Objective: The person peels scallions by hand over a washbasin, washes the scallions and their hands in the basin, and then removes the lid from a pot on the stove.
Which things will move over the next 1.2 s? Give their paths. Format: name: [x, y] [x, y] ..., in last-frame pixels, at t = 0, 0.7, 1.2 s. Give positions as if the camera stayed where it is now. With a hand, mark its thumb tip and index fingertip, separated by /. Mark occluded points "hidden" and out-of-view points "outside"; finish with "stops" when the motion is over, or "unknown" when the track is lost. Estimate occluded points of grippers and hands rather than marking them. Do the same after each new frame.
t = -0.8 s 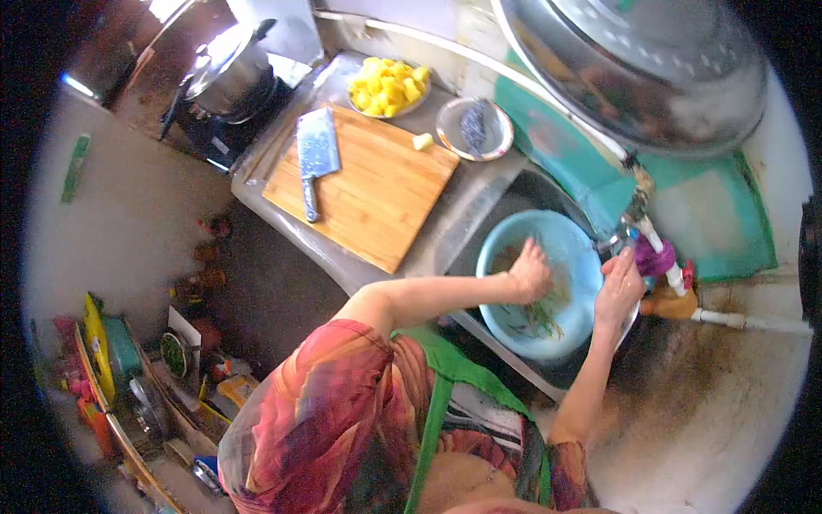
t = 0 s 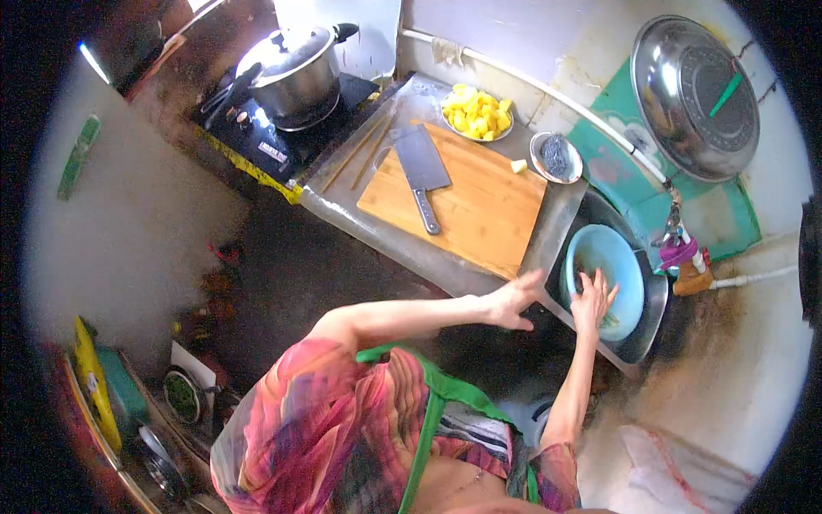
left hand: [532, 327]/[546, 300] [249, 167]/[263, 173] [210, 105]/[225, 107]
right hand: [581, 283]/[587, 274] [290, 143]/[288, 145] [214, 99]/[218, 100]

